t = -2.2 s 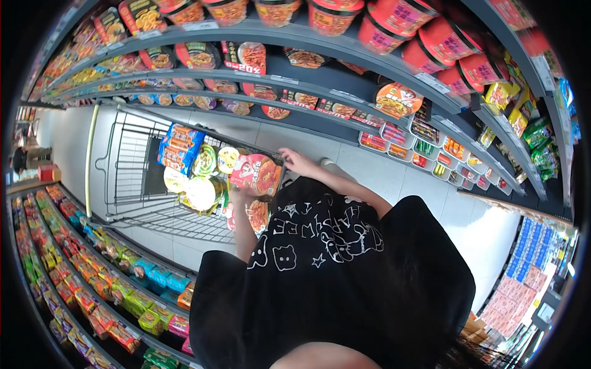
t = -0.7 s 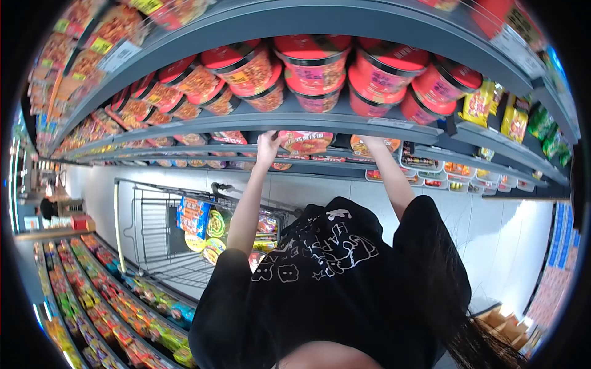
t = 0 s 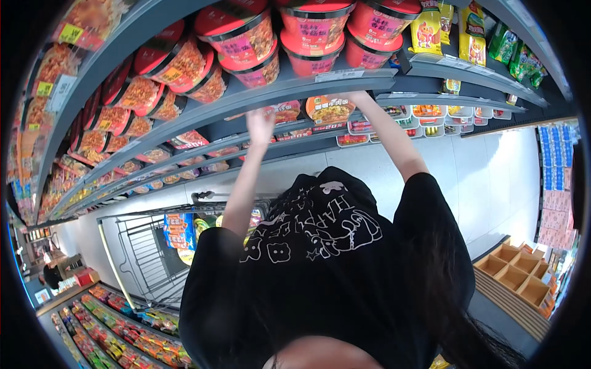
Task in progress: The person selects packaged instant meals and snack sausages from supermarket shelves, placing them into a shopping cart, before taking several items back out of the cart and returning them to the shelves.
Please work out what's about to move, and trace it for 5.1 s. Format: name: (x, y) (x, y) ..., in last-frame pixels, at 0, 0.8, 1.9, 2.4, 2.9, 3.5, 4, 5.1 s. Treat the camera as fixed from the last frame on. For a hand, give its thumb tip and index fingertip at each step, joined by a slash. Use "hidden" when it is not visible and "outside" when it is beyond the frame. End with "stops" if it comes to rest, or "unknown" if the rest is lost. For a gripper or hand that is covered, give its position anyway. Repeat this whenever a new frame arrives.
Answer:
metal shopping cart: (171, 254) (171, 254) (171, 254) (171, 254) (171, 254) (171, 254) (171, 254) (200, 272)
orange instant noodle bowl: (330, 108) (312, 142) (329, 116) (330, 108) (339, 103) (336, 106) (329, 108) (335, 105)
left hand: (273, 110)/(265, 99) (306, 157)/(298, 127) (323, 126)/(305, 101) (321, 102)/(312, 97) (330, 103)/(320, 98) (332, 97)/(324, 86) (316, 118)/(301, 101) (259, 263)/(253, 263)
right hand: (329, 97)/(327, 83) (328, 80)/(319, 82) (362, 94)/(347, 97) (351, 125)/(346, 114) (348, 117)/(349, 111) (351, 93)/(353, 85) (345, 102)/(348, 91) (273, 231)/(267, 229)

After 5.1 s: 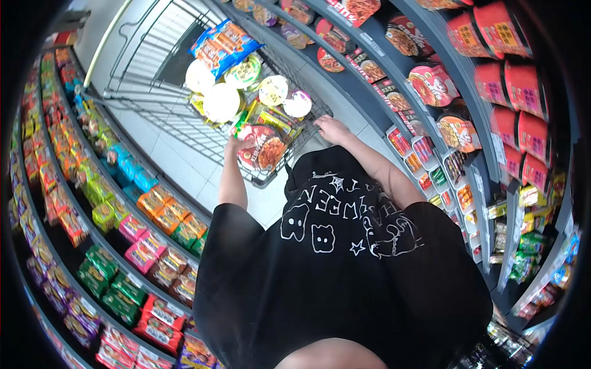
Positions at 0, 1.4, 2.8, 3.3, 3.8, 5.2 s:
metal shopping cart: (211, 92) (244, 20) stops
red-and-black instant noodle bowl: (260, 148) (368, 49) (380, 40) (379, 37) (376, 36) (390, 51)
left hand: (252, 139)/(242, 133) (395, 48)/(391, 37) (403, 32)/(400, 17) (401, 34)/(401, 22) (395, 29)/(394, 18) (399, 32)/(407, 23)
right hand: (321, 132)/(316, 124) (415, 61)/(421, 56) (427, 55)/(430, 54) (420, 58)/(421, 45) (435, 38)/(434, 40) (427, 55)/(432, 46)

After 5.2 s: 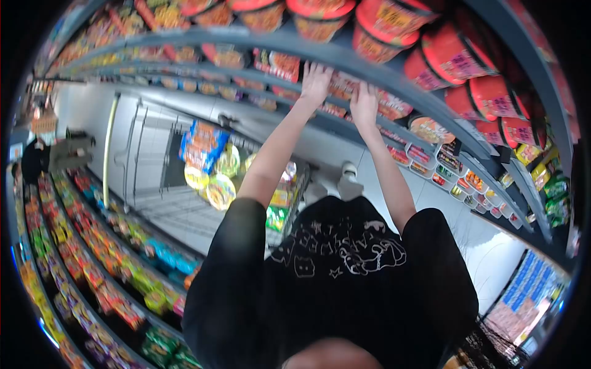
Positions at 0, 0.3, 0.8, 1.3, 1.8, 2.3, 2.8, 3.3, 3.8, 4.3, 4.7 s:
metal shopping cart: (194, 175) (194, 175) (202, 200) (226, 214) (242, 229) (276, 233) (327, 235) (395, 250) (430, 256) (424, 249) (439, 246)
left hand: (328, 79)/(330, 66) (291, 187)/(284, 175) (294, 223)/(294, 222) (292, 225)/(294, 226) (318, 243)/(308, 232) (333, 268)/(336, 247) (357, 264)/(363, 262) (404, 271)/(407, 268) (432, 275)/(432, 275) (433, 281)/(434, 282) (441, 277)/(440, 273)
right hand: (357, 90)/(358, 78) (307, 188)/(295, 181) (301, 213)/(295, 209) (303, 232)/(295, 227) (319, 237)/(312, 231) (344, 242)/(347, 232) (382, 248)/(383, 238) (425, 257)/(427, 249) (448, 262)/(451, 258) (443, 273)/(444, 270) (458, 270)/(461, 267)

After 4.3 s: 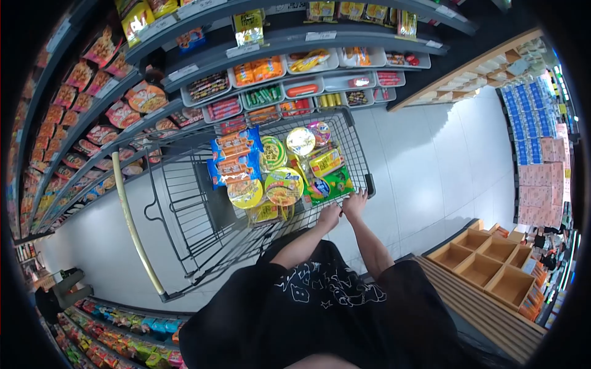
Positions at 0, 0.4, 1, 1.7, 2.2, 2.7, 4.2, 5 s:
metal shopping cart: (251, 189) (283, 173) (307, 152) (295, 160) (263, 165) (249, 176) stops
blue sausage pack: (236, 145) (236, 145) (236, 145) (236, 145) (255, 123) (228, 139) (181, 55) (184, 54)
blue sausage pack: (235, 170) (235, 170) (235, 170) (235, 170) (235, 170) (235, 170) (224, 153) (209, 64)
left hand: (336, 217)/(338, 216) (345, 204)/(343, 200) (312, 202)/(310, 200) (279, 211)/(283, 214) (267, 204)/(265, 200) (238, 173)/(239, 169) (180, 57)/(172, 51) (171, 46)/(171, 46)
right hand: (349, 197)/(351, 191) (380, 176)/(383, 170) (401, 175)/(403, 164) (362, 156)/(365, 148) (270, 115)/(283, 109) (246, 134)/(249, 133) (229, 149)/(221, 126) (217, 72)/(220, 62)

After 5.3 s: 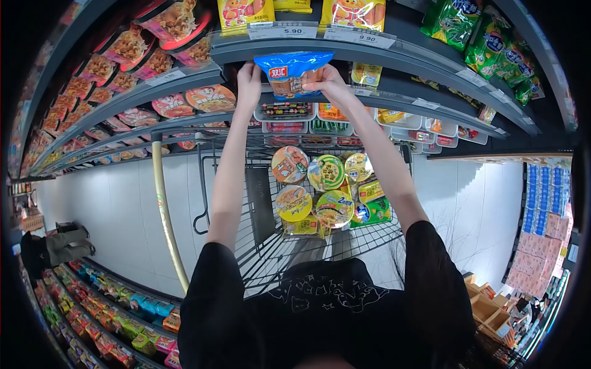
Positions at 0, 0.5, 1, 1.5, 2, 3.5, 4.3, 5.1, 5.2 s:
blue sausage pack: (294, 74) (273, 83) (286, 68) (280, 64) stops
yellow sausage pack: (371, 191) (371, 191) (371, 191) (371, 191) (371, 191) (371, 191) (427, 224) (449, 218) (455, 213)
yellow sausage pack: hidden hidden hidden hidden hidden hidden (408, 217) (413, 229) (410, 230)
left hand: (261, 65)/(262, 60) (274, 84)/(266, 68) (275, 58)/(268, 47) (276, 161)/(261, 151) (311, 226)/(307, 221) (369, 246)/(369, 237) (420, 244)/(399, 217) (413, 241)/(404, 225) (410, 242)/(400, 228)
right hand: (304, 88)/(305, 70) (292, 81)/(288, 72) (291, 64)/(301, 50) (348, 128)/(347, 124) (348, 230)/(351, 224) (376, 187)/(370, 174) (431, 226)/(425, 195) (455, 224)/(452, 202) (461, 219)/(459, 199)

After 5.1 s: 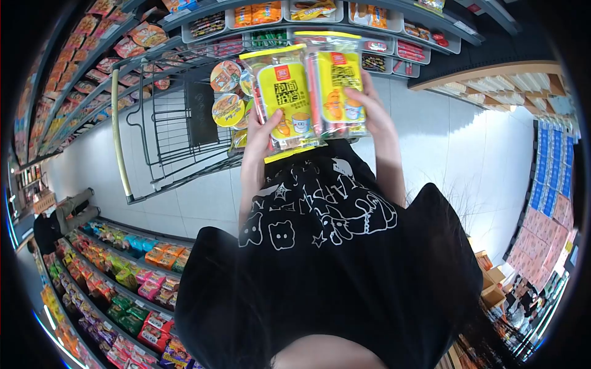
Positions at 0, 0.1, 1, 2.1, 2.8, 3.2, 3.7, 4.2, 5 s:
yellow sausage pack: (338, 85) (356, 82) (312, 92) (409, 82) (421, 69) (425, 72) (419, 71) outside outside
yellow sausage pack: (284, 100) (275, 99) hidden hidden hidden hidden hidden (387, 88) (365, 13)
left hand: (281, 112)/(273, 97) (270, 111)/(264, 97) (298, 115)/(310, 110) (417, 95)/(408, 89) (438, 81)/(425, 74) (439, 81)/(427, 75) (414, 65)/(427, 73) (378, 90)/(380, 88) (366, 11)/(353, 9)
right hand: (346, 89)/(351, 70) (366, 89)/(369, 71) (318, 105)/(356, 74) (430, 82)/(422, 78) (442, 77)/(431, 61) (449, 76)/(435, 65) (433, 77)/(434, 60) outside outside

